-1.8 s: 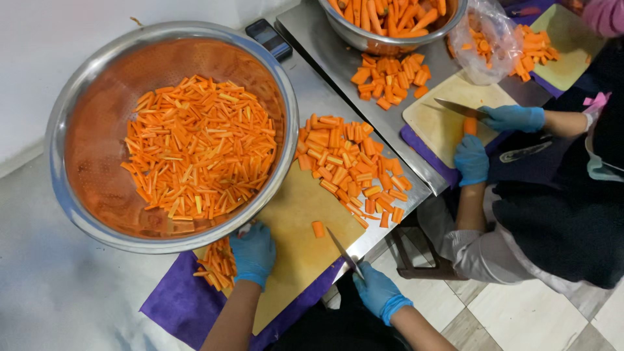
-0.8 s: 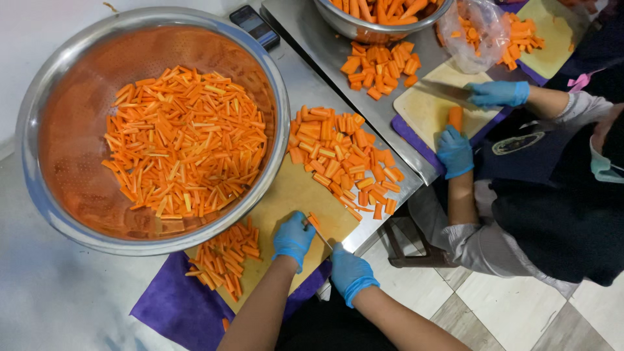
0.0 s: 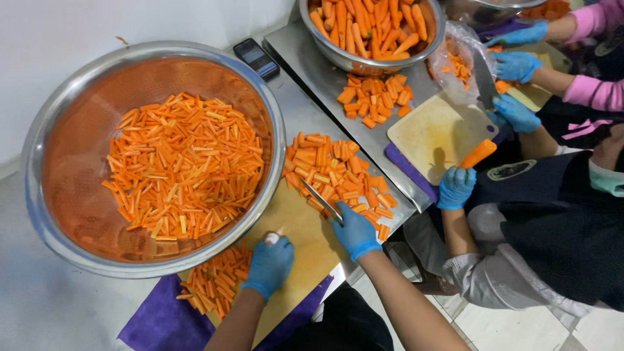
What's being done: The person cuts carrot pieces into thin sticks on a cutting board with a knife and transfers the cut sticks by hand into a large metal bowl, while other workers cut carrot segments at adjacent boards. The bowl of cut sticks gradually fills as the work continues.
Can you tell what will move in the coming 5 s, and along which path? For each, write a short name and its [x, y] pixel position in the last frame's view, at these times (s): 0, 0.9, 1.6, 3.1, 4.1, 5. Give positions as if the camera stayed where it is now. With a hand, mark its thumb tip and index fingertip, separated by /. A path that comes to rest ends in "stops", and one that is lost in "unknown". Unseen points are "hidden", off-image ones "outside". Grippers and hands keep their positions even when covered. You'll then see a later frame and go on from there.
kitchen knife: [328, 206] [319, 263] [316, 260] [344, 198] [323, 261] [322, 268]
left hand: [289, 252]/[288, 253] [307, 253]/[299, 255] [306, 255]/[301, 253] [304, 266]/[310, 262] [310, 255]/[302, 258] [310, 255]/[304, 261]
right hand: [332, 221]/[338, 204] [327, 277]/[332, 272] [327, 277]/[331, 271] [341, 217]/[351, 209] [328, 279]/[335, 271] [331, 287]/[337, 282]

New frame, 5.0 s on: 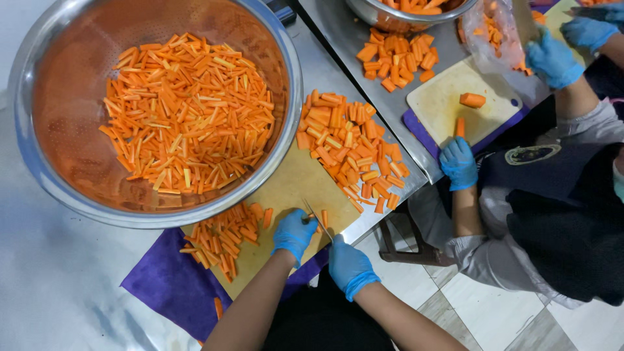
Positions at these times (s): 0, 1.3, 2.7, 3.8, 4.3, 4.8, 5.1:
kitchen knife: [326, 231] [325, 233] [311, 187] [323, 229] [318, 226] [363, 182] [336, 169]
left hand: [316, 218]/[308, 223] [320, 221]/[309, 220] [304, 230]/[298, 225] [317, 222]/[309, 216] [311, 223]/[303, 220] [322, 232]/[326, 225] [284, 225]/[289, 223]
right hand: [334, 250]/[340, 245] [335, 253]/[339, 245] [311, 205]/[319, 200] [334, 245]/[337, 239] [331, 244]/[333, 238] [361, 202]/[368, 191] [338, 182]/[342, 164]

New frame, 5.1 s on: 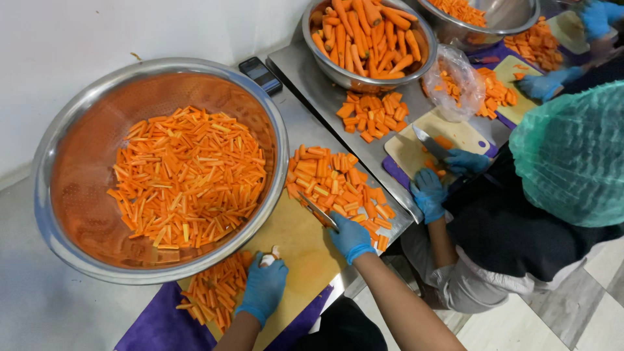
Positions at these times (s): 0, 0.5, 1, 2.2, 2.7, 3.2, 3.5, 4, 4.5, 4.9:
kitchen knife: [324, 215] [301, 201] [303, 236] [332, 227] [335, 293] [327, 291] [325, 288] [319, 284] [317, 283] [321, 277]
small carrot piece: hidden hidden [306, 250] [307, 263] stops
left hand: [278, 274]/[283, 272] [279, 280]/[281, 272] [288, 277]/[283, 277] [302, 249]/[293, 251] [310, 264]/[294, 267] [312, 268]/[303, 269] [313, 268]/[303, 267] [312, 271]/[302, 269] [293, 262]/[291, 249] [287, 260]/[277, 255]
right hand: [327, 228]/[330, 211] [304, 206]/[304, 197] [302, 254]/[310, 248] [330, 248]/[336, 237] [343, 315]/[348, 305] [335, 313]/[341, 304] [337, 312]/[339, 299] [331, 302]/[331, 294] [330, 307]/[332, 293] [329, 299]/[334, 294]

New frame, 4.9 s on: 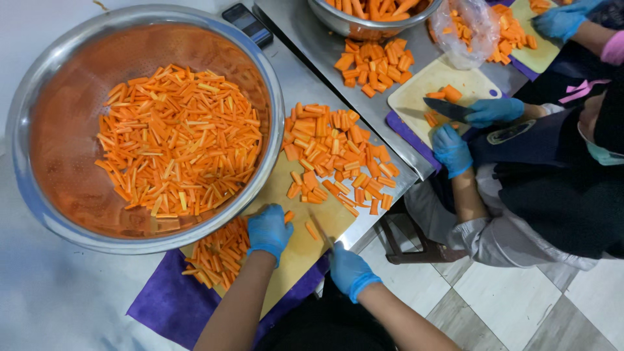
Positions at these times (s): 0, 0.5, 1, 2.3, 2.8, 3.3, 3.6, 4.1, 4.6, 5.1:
kitchen knife: [325, 237] [319, 251] [329, 246] [319, 241] [323, 249] [359, 225] [353, 240] [331, 249] stops
narrow carrot piece: [289, 216] [293, 210] [301, 223] [312, 228] hidden hidden hidden hidden hidden hidden
left hand: [290, 222]/[279, 217] [298, 214]/[292, 210] [304, 224]/[297, 225] [314, 234]/[305, 236] [313, 243]/[320, 238] [303, 209]/[310, 201] [318, 193]/[320, 193] [310, 235]/[303, 238] stops
right hand: [333, 258]/[338, 252] [329, 272]/[333, 262] [333, 263]/[338, 260] [331, 259]/[335, 253] [332, 265]/[332, 252] [371, 244]/[374, 235] [366, 259]/[369, 251] [339, 268]/[338, 252] [344, 263]/[342, 250] [341, 254]/[340, 249]

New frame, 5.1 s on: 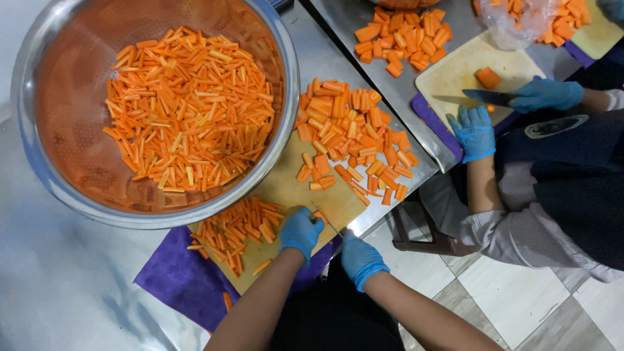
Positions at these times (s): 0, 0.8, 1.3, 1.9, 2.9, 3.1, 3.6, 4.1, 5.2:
kitchen knife: [335, 230] [330, 223] [325, 224] [369, 223] [333, 221] [332, 220] [330, 222] [331, 224] [360, 226]
left hand: [322, 218]/[313, 219] [322, 219]/[315, 217] [316, 220]/[309, 216] [289, 224]/[291, 225] [320, 207]/[312, 210] [320, 207]/[312, 209] [323, 210]/[316, 211] [316, 208]/[315, 211] [318, 183]/[323, 180]
right hand: [348, 240]/[348, 235] [342, 240]/[343, 234] [343, 240]/[344, 235] [386, 242]/[390, 233] [337, 238]/[343, 231] [337, 240]/[344, 234] [338, 242]/[341, 237] [339, 241]/[344, 238] [375, 250]/[376, 240]

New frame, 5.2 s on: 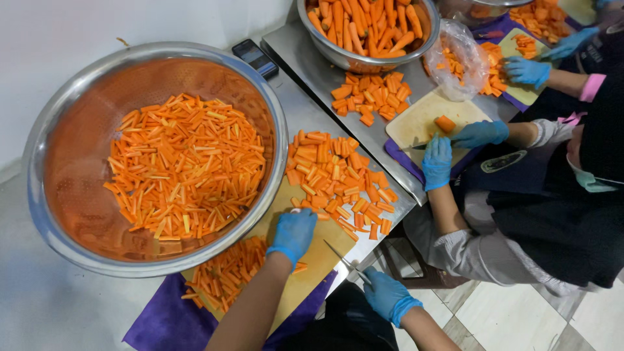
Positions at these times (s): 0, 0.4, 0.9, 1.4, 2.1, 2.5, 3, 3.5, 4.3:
kitchen knife: [349, 264] [327, 291] [334, 263] [326, 259] [343, 271] [336, 276] [353, 280] [351, 273] [330, 265]
small carrot piece: hidden hidden hidden hidden hidden hidden [300, 213] [317, 243] [317, 246]
left hand: [307, 224]/[311, 221] [313, 213]/[307, 214] [323, 252]/[313, 255] [320, 254]/[312, 255] [312, 218]/[306, 212] [320, 214]/[325, 211] [307, 212]/[296, 202] [318, 242]/[315, 231] [323, 248]/[315, 245]
right hand: [365, 287]/[366, 276] [339, 316]/[342, 304] [340, 283]/[344, 272] [332, 274]/[336, 269] [346, 287]/[351, 278] [347, 297]/[350, 286] [359, 298]/[363, 292] [357, 293]/[365, 289] [335, 284]/[342, 278]

